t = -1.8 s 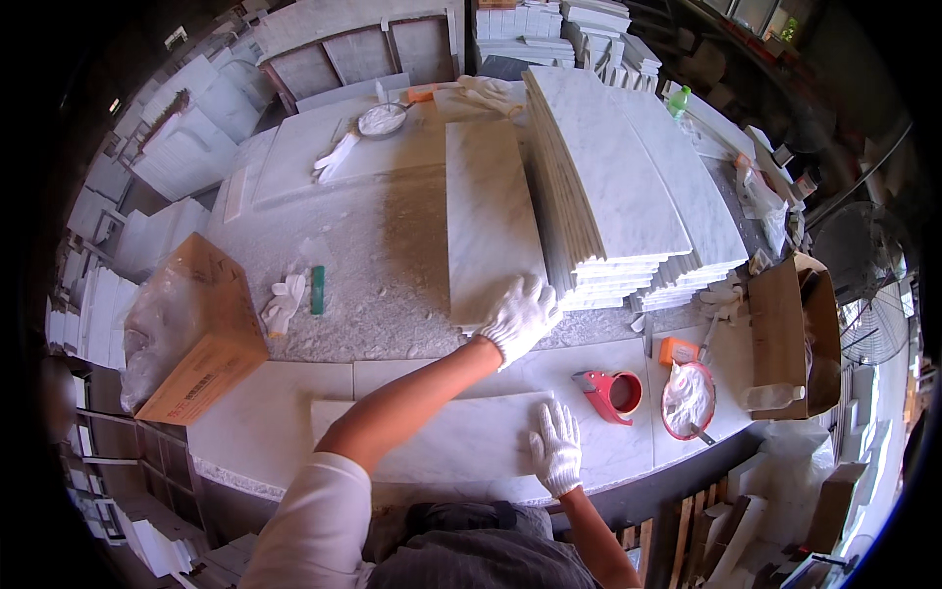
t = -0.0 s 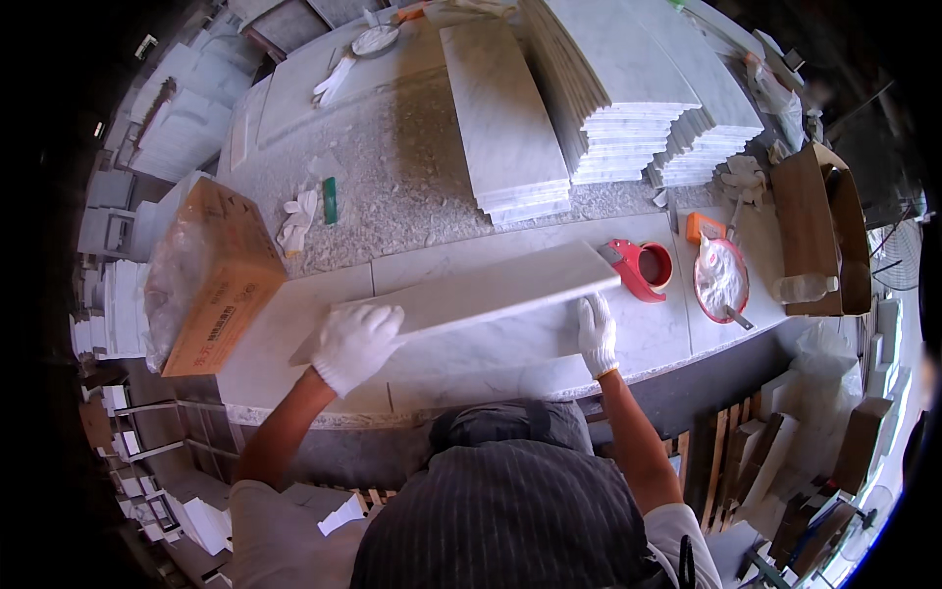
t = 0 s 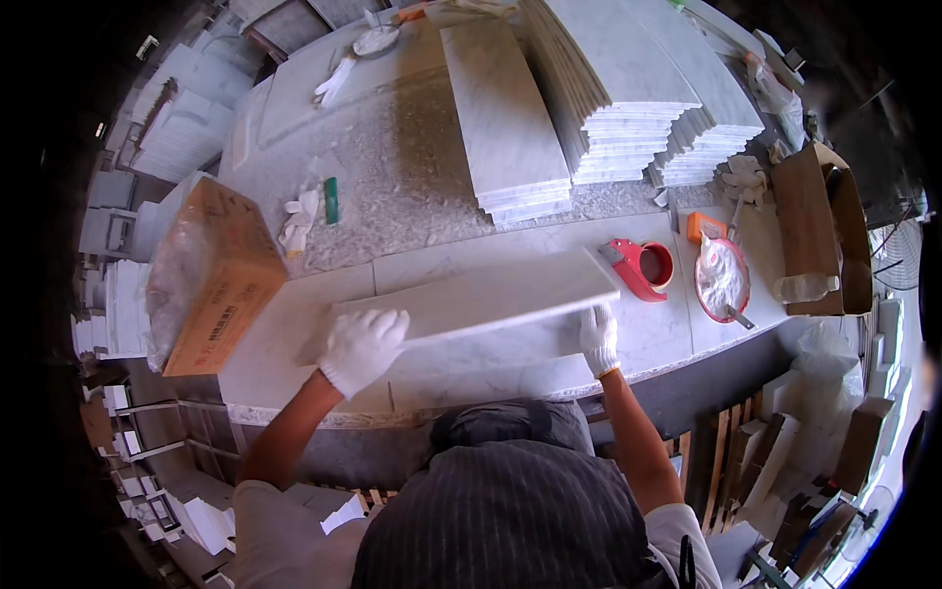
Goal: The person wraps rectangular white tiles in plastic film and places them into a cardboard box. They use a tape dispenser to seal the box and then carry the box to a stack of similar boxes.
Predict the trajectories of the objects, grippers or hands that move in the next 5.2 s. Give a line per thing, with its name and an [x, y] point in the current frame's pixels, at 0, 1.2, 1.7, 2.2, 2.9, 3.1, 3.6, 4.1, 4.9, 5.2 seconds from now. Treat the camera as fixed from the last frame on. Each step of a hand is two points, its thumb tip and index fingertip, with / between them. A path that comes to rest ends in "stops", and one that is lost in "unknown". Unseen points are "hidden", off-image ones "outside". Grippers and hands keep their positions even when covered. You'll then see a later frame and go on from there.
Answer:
white rectangular marble tile: [474, 299] [473, 320] [476, 313] [471, 317] [471, 319] [467, 289] stops
left hand: [403, 342]/[405, 320] [429, 369]/[415, 333] [364, 343]/[341, 328] [359, 336]/[343, 323] [345, 332]/[329, 316] [335, 328]/[323, 311] [473, 349]/[482, 322] [535, 357]/[552, 339] [540, 349]/[552, 349] [547, 364]/[557, 362]
right hand: [585, 307]/[585, 294] [600, 305]/[596, 291] [591, 313]/[606, 289] [589, 318]/[602, 299] [583, 320]/[599, 304] [580, 318]/[592, 304] [613, 498]/[620, 501] [565, 490]/[569, 502] [483, 495]/[478, 490] [492, 491]/[489, 487]

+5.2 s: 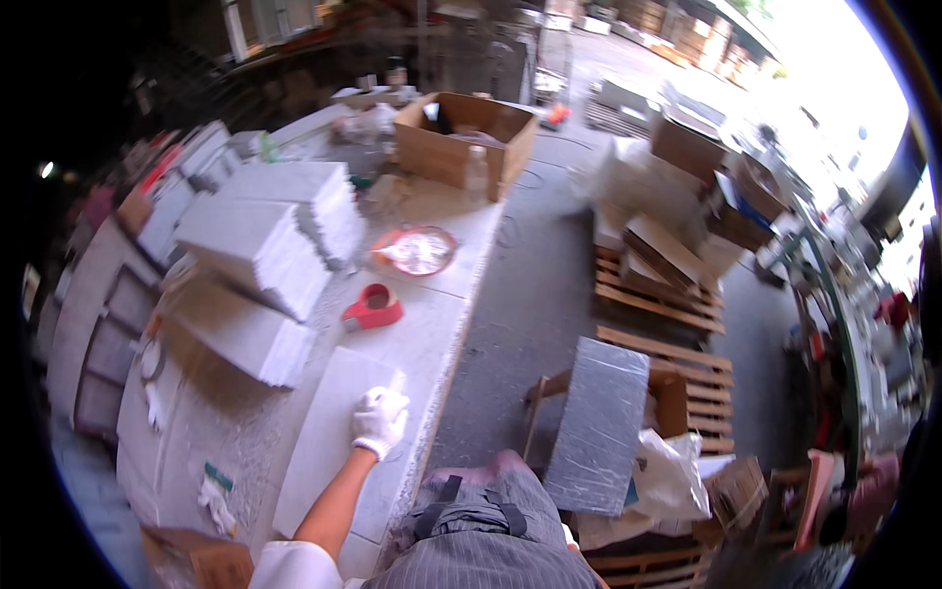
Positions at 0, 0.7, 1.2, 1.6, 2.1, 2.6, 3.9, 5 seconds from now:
left hand: [409, 414]/[412, 405] outside outside outside unknown
right hand: [548, 522]/[547, 523] [483, 499]/[483, 493] [471, 530]/[464, 522] outside outside unknown

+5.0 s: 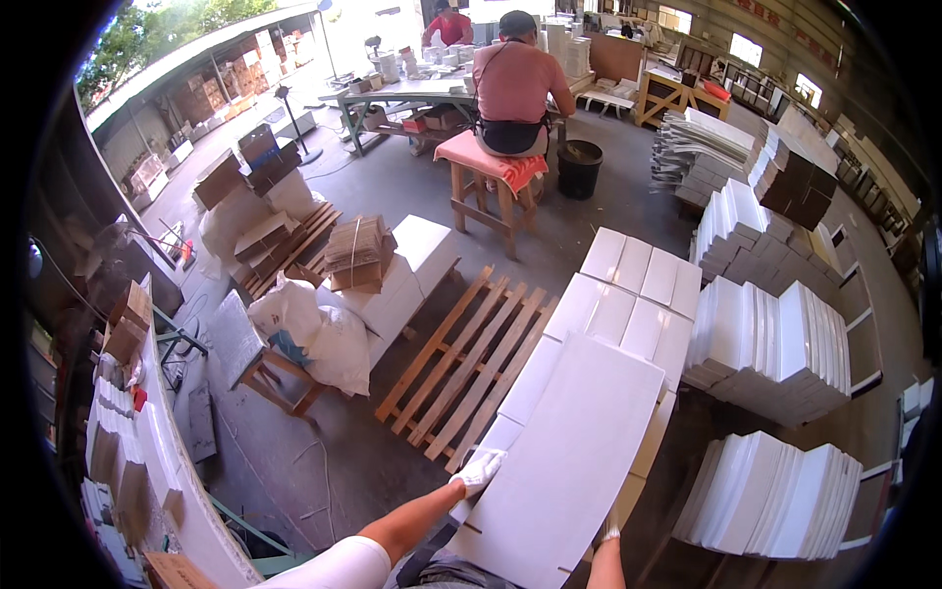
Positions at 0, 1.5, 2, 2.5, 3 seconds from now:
bundle of flattened white cardboard boxes: [567, 456] [275, 358] [222, 340] [215, 331] [198, 321]
left hand: [501, 460]/[499, 451] [247, 396]/[265, 392] [198, 367]/[215, 366] [203, 363]/[207, 374] [196, 342]/[197, 357]
right hand: [610, 488]/[590, 483] [313, 341]/[310, 350] [254, 313]/[252, 325] [259, 306]/[267, 316] [231, 316]/[242, 308]

